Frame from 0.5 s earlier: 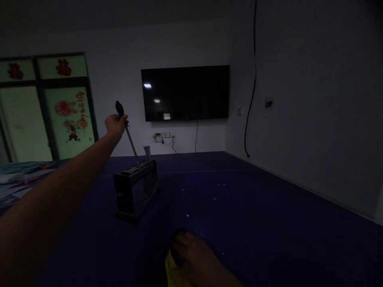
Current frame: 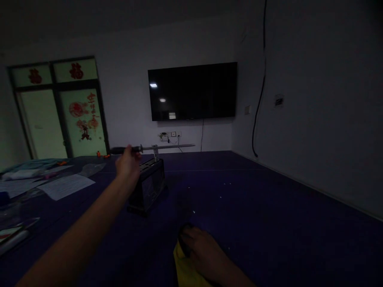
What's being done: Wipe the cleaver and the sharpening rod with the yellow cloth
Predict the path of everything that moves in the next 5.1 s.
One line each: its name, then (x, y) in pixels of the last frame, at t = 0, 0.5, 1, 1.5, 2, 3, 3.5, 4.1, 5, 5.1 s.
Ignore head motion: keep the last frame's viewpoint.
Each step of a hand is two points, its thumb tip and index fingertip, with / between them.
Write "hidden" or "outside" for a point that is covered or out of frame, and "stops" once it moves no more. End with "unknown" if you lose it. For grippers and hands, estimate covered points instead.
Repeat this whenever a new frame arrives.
sharpening rod with black handle: (153, 148) (177, 176) (204, 207) (212, 205) (204, 207) (203, 209) (203, 209) (201, 206) (194, 209) (194, 210)
yellow cloth with grey back: (187, 263) (197, 241) (197, 241) (202, 242) (202, 243) (201, 243) (201, 244) (200, 244) (199, 248) (200, 248)
right hand: (193, 254)/(178, 242) (205, 209)/(196, 215) (200, 215)/(198, 217) (206, 210)/(209, 218) unknown

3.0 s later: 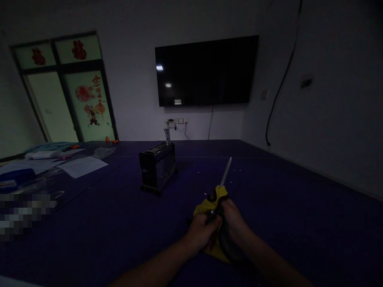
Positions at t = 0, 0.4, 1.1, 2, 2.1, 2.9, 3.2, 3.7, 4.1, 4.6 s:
sharpening rod with black handle: (220, 191) (220, 191) (218, 188) (211, 191) (211, 191) (219, 189) (220, 192) (222, 195) (221, 200) (222, 204)
yellow cloth with grey back: (217, 221) (217, 222) (217, 221) (217, 225) (218, 225) (219, 221) (219, 220) (221, 215) (224, 214) (230, 209)
left hand: (221, 216)/(216, 232) (221, 216)/(217, 235) (219, 217)/(213, 236) (219, 218)/(209, 237) (220, 218)/(210, 236) (221, 217)/(214, 232) (222, 214)/(215, 234) (216, 217)/(211, 228) (218, 219)/(211, 231) (217, 223)/(210, 233)
right hand: (215, 198)/(214, 197) (215, 198)/(213, 197) (211, 202)/(209, 197) (209, 210)/(206, 198) (211, 210)/(208, 201) (216, 199)/(215, 194) (220, 197)/(219, 192) (224, 192)/(225, 188) (228, 190)/(229, 187) (238, 185)/(238, 183)

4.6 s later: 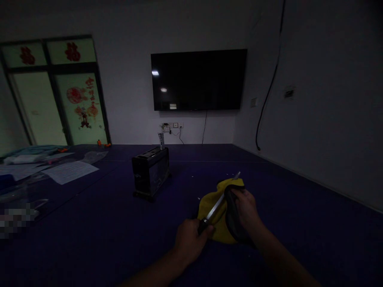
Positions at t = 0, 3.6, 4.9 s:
left hand: (211, 227)/(204, 238) (216, 234)/(205, 244) (215, 235)/(206, 244)

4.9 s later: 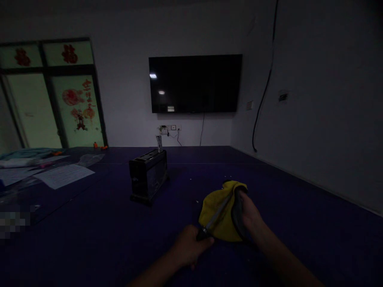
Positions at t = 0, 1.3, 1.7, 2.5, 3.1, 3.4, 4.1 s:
sharpening rod with black handle: (215, 217) (216, 216) (215, 216) (213, 219) (205, 215) (203, 211) (211, 207)
yellow cloth with grey back: hidden hidden (225, 211) (225, 211) (221, 213) (212, 219) (214, 221)
left hand: (213, 240)/(204, 250) (214, 240)/(203, 251) (214, 240)/(203, 250) (214, 239)/(200, 250) (202, 229)/(192, 242) (200, 225)/(191, 240) (205, 225)/(197, 234)

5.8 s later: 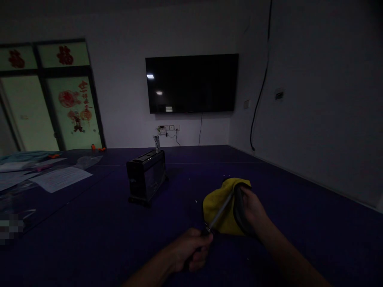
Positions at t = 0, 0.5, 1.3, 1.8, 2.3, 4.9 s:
sharpening rod with black handle: (215, 220) (216, 222) (216, 221) (216, 221) (215, 221) (204, 210)
yellow cloth with grey back: (227, 208) (229, 208) (228, 208) (228, 208) (228, 208) (205, 222)
left hand: (213, 236)/(203, 249) (215, 241)/(202, 251) (216, 242)/(202, 252) (216, 242)/(202, 252) (216, 242)/(201, 253) (207, 232)/(201, 242)

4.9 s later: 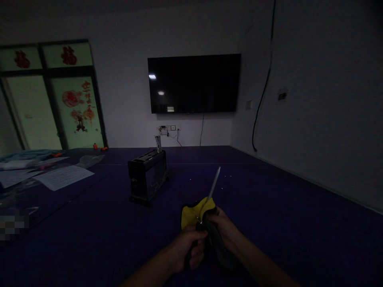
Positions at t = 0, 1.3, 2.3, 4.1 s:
left hand: (207, 233)/(202, 243) (207, 234)/(201, 244) (207, 234)/(201, 243) (212, 240)/(202, 208)
right hand: (204, 217)/(203, 210) (202, 219)/(199, 207) (202, 219)/(199, 208) (206, 209)/(205, 207)

